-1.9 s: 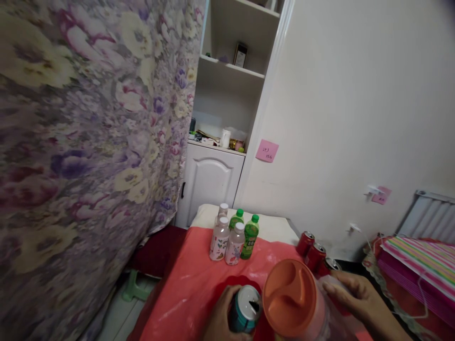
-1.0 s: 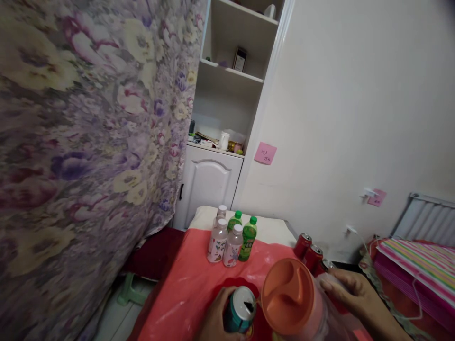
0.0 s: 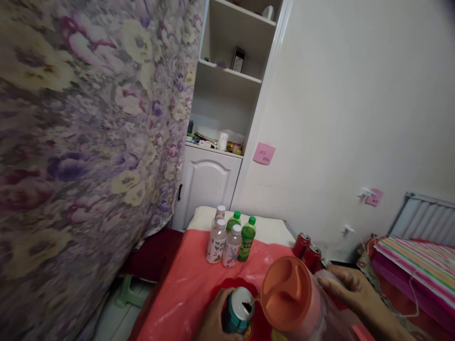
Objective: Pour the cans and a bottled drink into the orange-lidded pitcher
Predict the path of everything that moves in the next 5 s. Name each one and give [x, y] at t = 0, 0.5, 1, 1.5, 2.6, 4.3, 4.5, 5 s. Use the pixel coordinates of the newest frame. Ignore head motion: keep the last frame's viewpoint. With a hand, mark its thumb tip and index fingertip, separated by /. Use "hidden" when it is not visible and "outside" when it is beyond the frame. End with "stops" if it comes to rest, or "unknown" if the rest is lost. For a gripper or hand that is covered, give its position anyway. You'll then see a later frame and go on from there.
orange-lidded clear pitcher: [304, 310] [305, 310] [306, 311] [307, 311] [309, 313] [303, 313] [311, 303] [304, 302]
teal drink can: [237, 312] [238, 312] [238, 312] [238, 312] [237, 313] [233, 302] [230, 297] [228, 293]
left hand: outside/[242, 294] outside/[243, 295] outside/[243, 295] [245, 340]/[242, 295] outside/[241, 294] [236, 327]/[237, 284] [233, 318]/[231, 280] [232, 312]/[227, 278]
right hand: [318, 275]/[338, 293] [318, 273]/[341, 290] [318, 275]/[341, 292] [318, 273]/[341, 293] [316, 272]/[339, 292] [337, 280]/[335, 296] [355, 291]/[349, 297] [344, 298]/[337, 297]

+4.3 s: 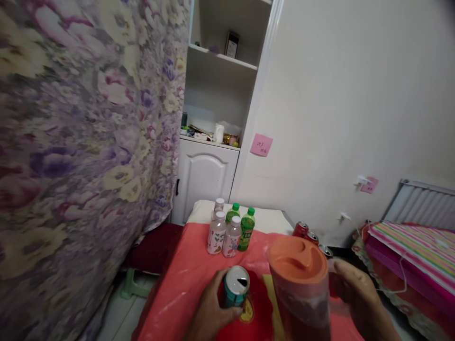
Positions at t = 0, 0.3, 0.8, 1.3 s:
orange-lidded clear pitcher: [301, 296] [310, 286] [302, 286] [307, 289]
left hand: [238, 312]/[237, 272] [235, 303]/[232, 269] [234, 298]/[228, 268] [241, 299]/[232, 269]
right hand: [334, 264]/[332, 279] [351, 273]/[345, 279] [340, 280]/[333, 279] [346, 285]/[336, 292]

